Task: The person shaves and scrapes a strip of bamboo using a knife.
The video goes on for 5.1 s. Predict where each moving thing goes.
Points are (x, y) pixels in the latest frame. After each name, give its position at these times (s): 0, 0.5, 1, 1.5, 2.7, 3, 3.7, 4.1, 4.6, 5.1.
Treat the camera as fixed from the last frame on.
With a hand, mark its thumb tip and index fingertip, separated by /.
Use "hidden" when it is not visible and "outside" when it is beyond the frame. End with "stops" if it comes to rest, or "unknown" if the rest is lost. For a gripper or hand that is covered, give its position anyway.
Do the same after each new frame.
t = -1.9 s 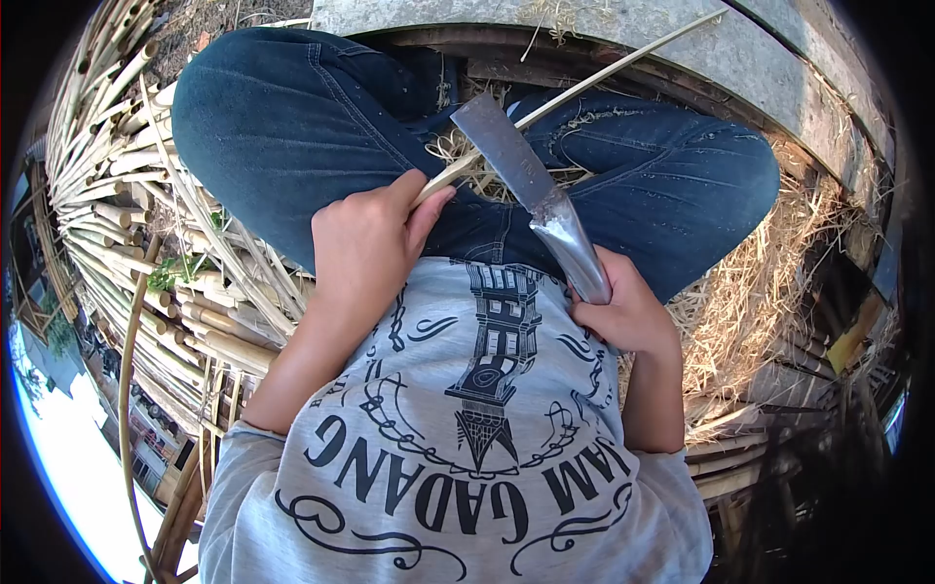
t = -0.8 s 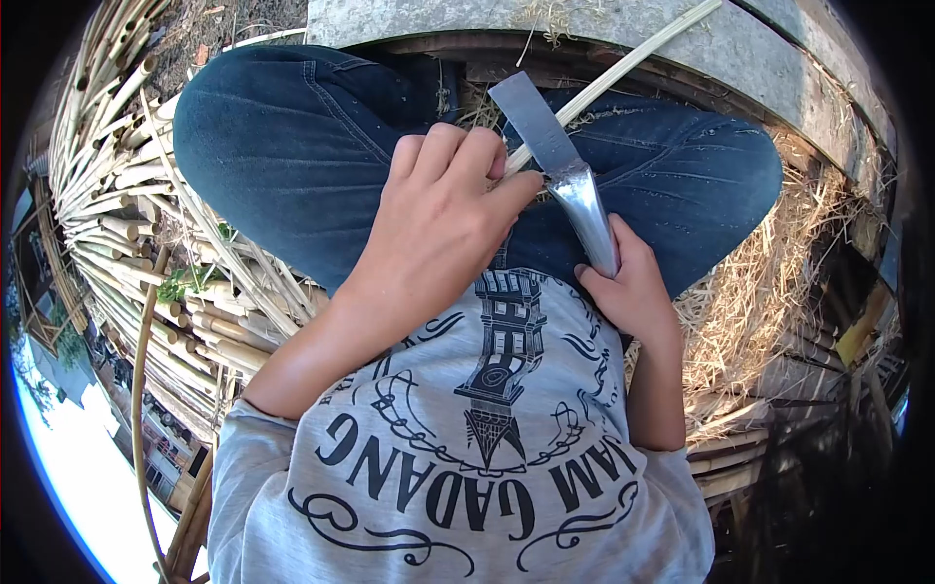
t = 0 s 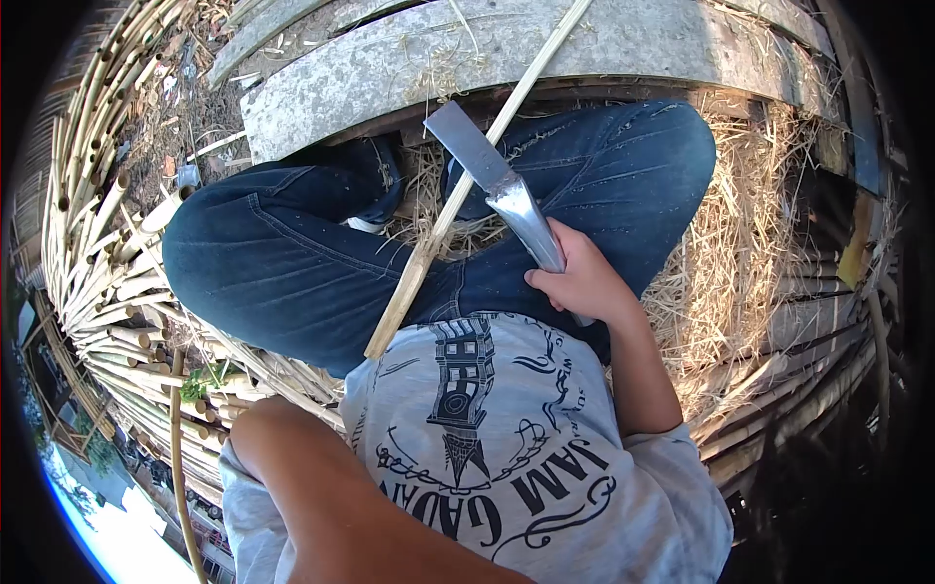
steel knife with metal handle: (505, 191) (507, 191) (507, 184) (506, 139) (480, 136) (640, 157) (868, 188) (741, 41) (680, 4) (659, 19)
thin bamboo strip: (479, 153) (479, 153) (479, 153) (479, 153) (452, 122) (426, 128) (574, 80) (523, 31) (504, 34) (513, 33)
left hand: outside outside outside outside (386, 313)/(372, 297) (343, 339)/(327, 342) (389, 299)/(370, 285) (340, 131)/(324, 144) (337, 114)/(321, 148) (338, 116)/(316, 161)
right hand: (535, 270)/(529, 233) (533, 277)/(528, 245) (531, 273)/(532, 249) (470, 239)/(487, 223) (453, 240)/(461, 208) (557, 232)/(583, 211) (807, 200)/(818, 191) (717, 93)/(736, 121) (694, 55)/(704, 61) (681, 84)/(690, 98)

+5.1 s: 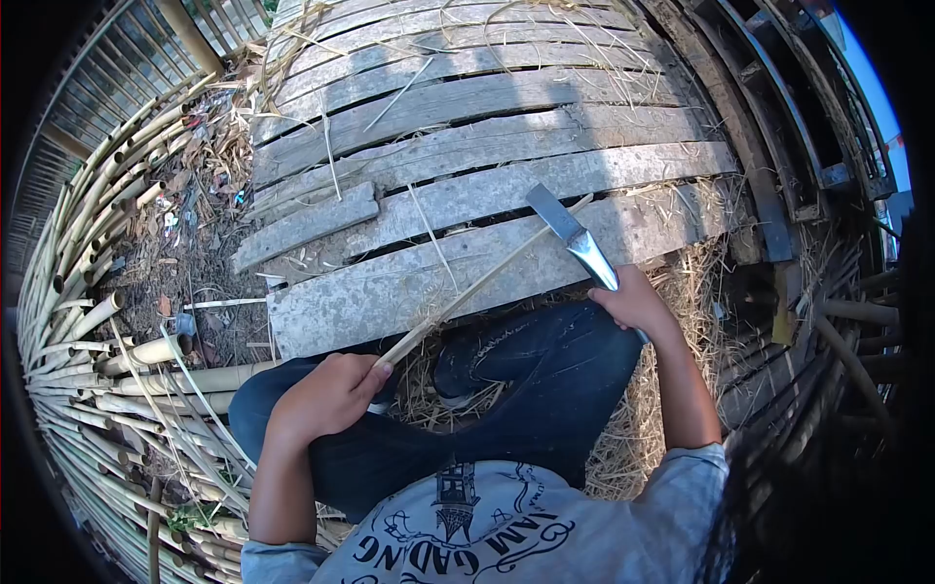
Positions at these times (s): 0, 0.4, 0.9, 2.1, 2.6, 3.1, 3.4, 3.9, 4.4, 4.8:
steel knife with metal handle: (580, 244) (556, 264) (562, 259) (566, 258) (531, 266) (495, 284) (531, 268) (543, 272) (565, 293) (559, 312)
thin bamboo strip: (482, 282) (478, 284) (465, 279) (453, 256) (441, 264) (443, 264) (438, 266) (419, 267) (440, 305) (452, 303)
left hand: (390, 366)/(370, 387) (392, 368)/(373, 387) (367, 368)/(352, 380) (349, 323)/(334, 341) (348, 321)/(333, 332) (348, 330)/(333, 333) (341, 330)/(332, 332) (321, 325)/(322, 323) (355, 356)/(316, 352) (346, 358)/(317, 354)
right hand: (596, 293)/(604, 298) (575, 316)/(583, 301) (566, 311)/(577, 289) (561, 308)/(571, 293) (526, 316)/(545, 292) (511, 345)/(525, 298) (546, 301)/(545, 282) (530, 319)/(532, 305) (561, 322)/(552, 325) (550, 339)/(538, 353)

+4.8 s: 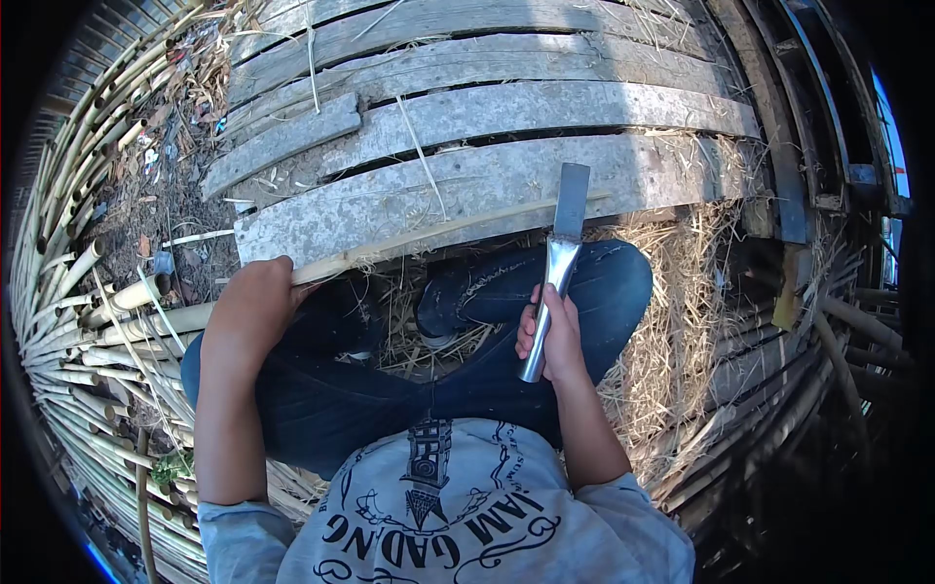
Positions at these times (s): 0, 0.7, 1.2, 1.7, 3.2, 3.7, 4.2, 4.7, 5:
steel knife with metal handle: (562, 251) (558, 243) (551, 243) (577, 240) (524, 251) (530, 243) (516, 249) (487, 251) (454, 265)
thin bamboo strip: (438, 231) (450, 224) (439, 227) (435, 223) (437, 210) (439, 208) (449, 210) (447, 209) (457, 208)
left hand: (311, 292)/(278, 287) (307, 281)/(294, 278) (306, 271)/(290, 262) (306, 258)/(289, 260) (305, 249)/(284, 247) (305, 246)/(286, 244) (318, 249)/(302, 246) (321, 244)/(305, 242) (337, 243)/(317, 240)
right hand: (550, 282)/(534, 296) (540, 276)/(527, 291) (535, 279)/(526, 291) (561, 265)/(549, 282) (502, 287)/(501, 300) (519, 275)/(510, 291) (501, 282)/(492, 299) (482, 289)/(476, 304) (458, 305)/(452, 321)

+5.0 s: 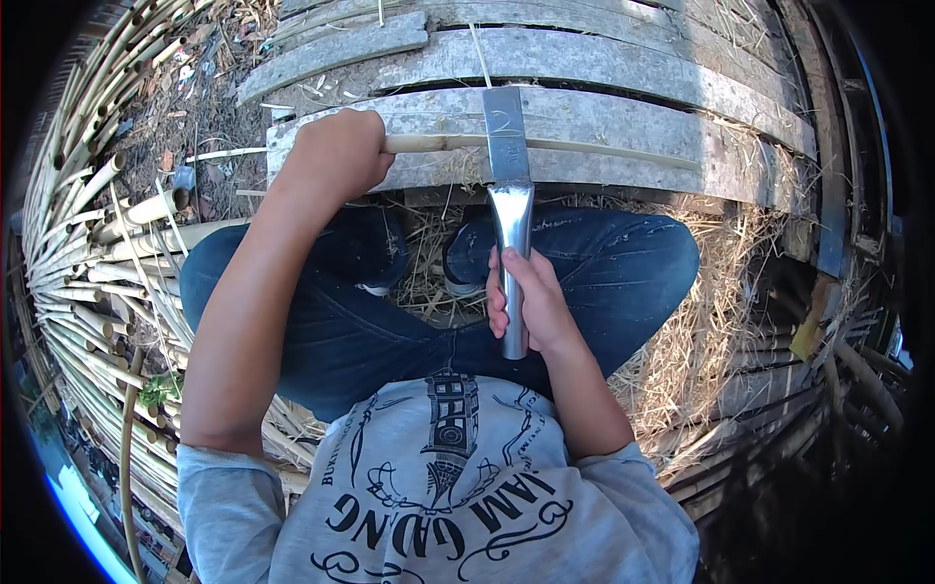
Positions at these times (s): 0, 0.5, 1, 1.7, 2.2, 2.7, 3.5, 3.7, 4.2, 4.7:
steel knife with metal handle: (511, 200) (509, 199) (502, 201) (515, 207) (496, 215) (532, 205) (513, 205) (488, 217) (555, 201) (667, 208)
left hand: (383, 156)/(360, 150) (394, 158)/(378, 153) (403, 151)/(383, 146) (405, 143)/(386, 140) (402, 151)/(387, 144) (404, 150)/(387, 144) (405, 155)/(386, 148) (405, 154)/(386, 147) (411, 160)/(384, 151) (387, 150)/(355, 150)
right hand: (509, 244)/(497, 262) (502, 239)/(478, 261) (524, 234)/(492, 271) (533, 242)/(494, 278) (521, 249)/(493, 292) (533, 238)/(496, 263) (518, 248)/(489, 274) (507, 254)/(482, 286) (561, 232)/(526, 255) (666, 228)/(644, 232)

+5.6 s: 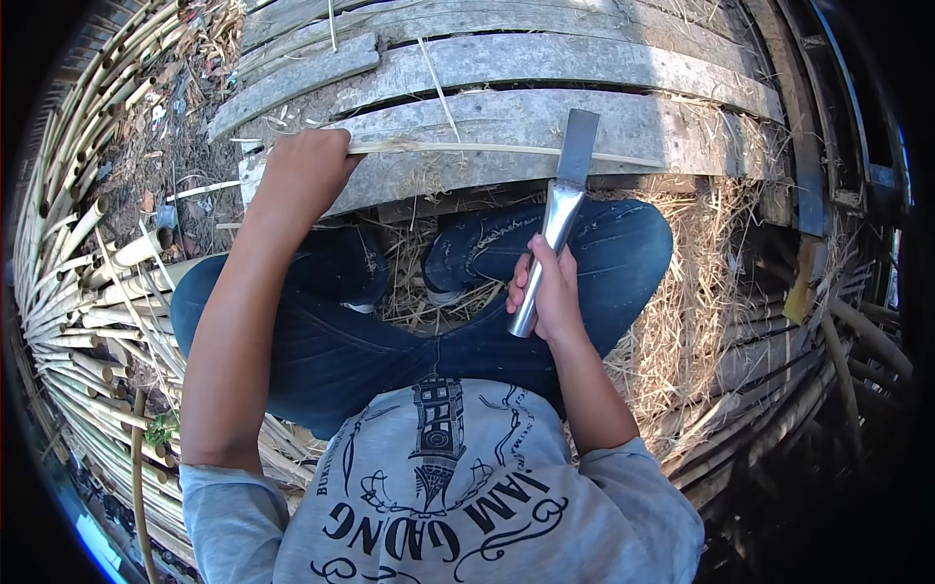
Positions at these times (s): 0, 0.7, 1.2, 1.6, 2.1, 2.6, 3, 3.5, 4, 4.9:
steel knife with metal handle: (564, 200) (590, 207) (595, 193) (583, 198) (553, 197) (599, 173) (588, 176) (506, 196) (540, 187) (485, 192)
left hand: (355, 154)/(331, 156) (357, 160)/(321, 169) (360, 165)/(324, 173) (366, 163)/(330, 171) (365, 161)/(332, 169) (366, 157)/(332, 166) (373, 167)/(339, 174) (370, 168)/(335, 173) (372, 169)/(337, 176) (381, 187)/(340, 193)
right hand: (541, 233)/(534, 244) (559, 228)/(549, 240) (563, 221)/(552, 232) (554, 226)/(542, 235) (525, 232)/(520, 245) (583, 204)/(572, 215) (563, 203)/(552, 217) (493, 242)/(491, 254) (522, 229)/(514, 238) (469, 250)/(478, 252)

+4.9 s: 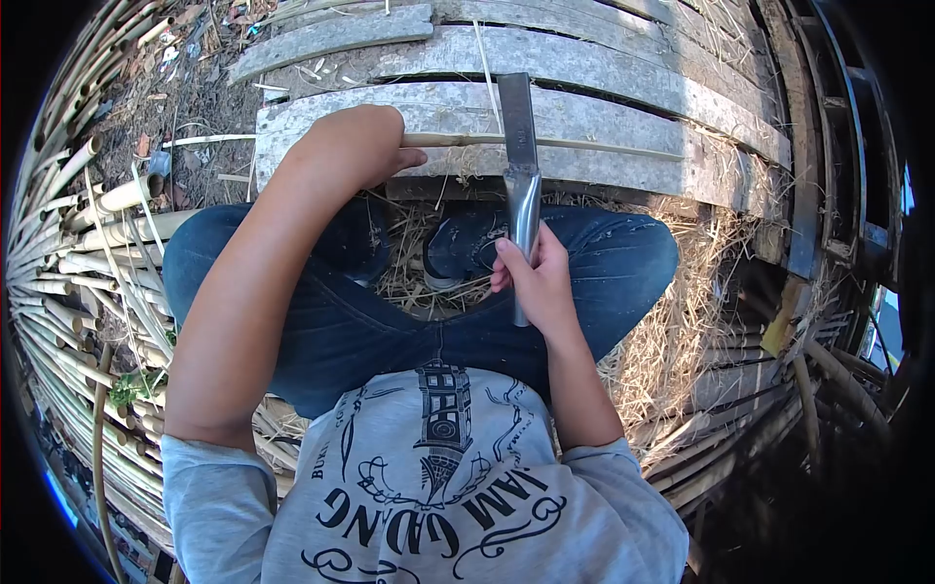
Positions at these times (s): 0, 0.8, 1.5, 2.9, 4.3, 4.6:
steel knife with metal handle: (523, 184) (617, 182) (692, 212) (568, 175) (534, 167) (628, 110)
thin bamboo strip: (532, 142) (535, 156) (514, 162) (486, 123) (486, 100) (487, 102)
left hand: (421, 158)/(374, 158) (437, 173)/(393, 175) (406, 181)/(361, 191) (380, 172)/(345, 188) (363, 159)/(327, 176) (360, 169)/(330, 185)
right hand: (499, 238)/(505, 241) (609, 236)/(623, 251) (684, 258)/(691, 272) (579, 202)/(594, 210) (563, 212)/(582, 218) (629, 160)/(639, 171)

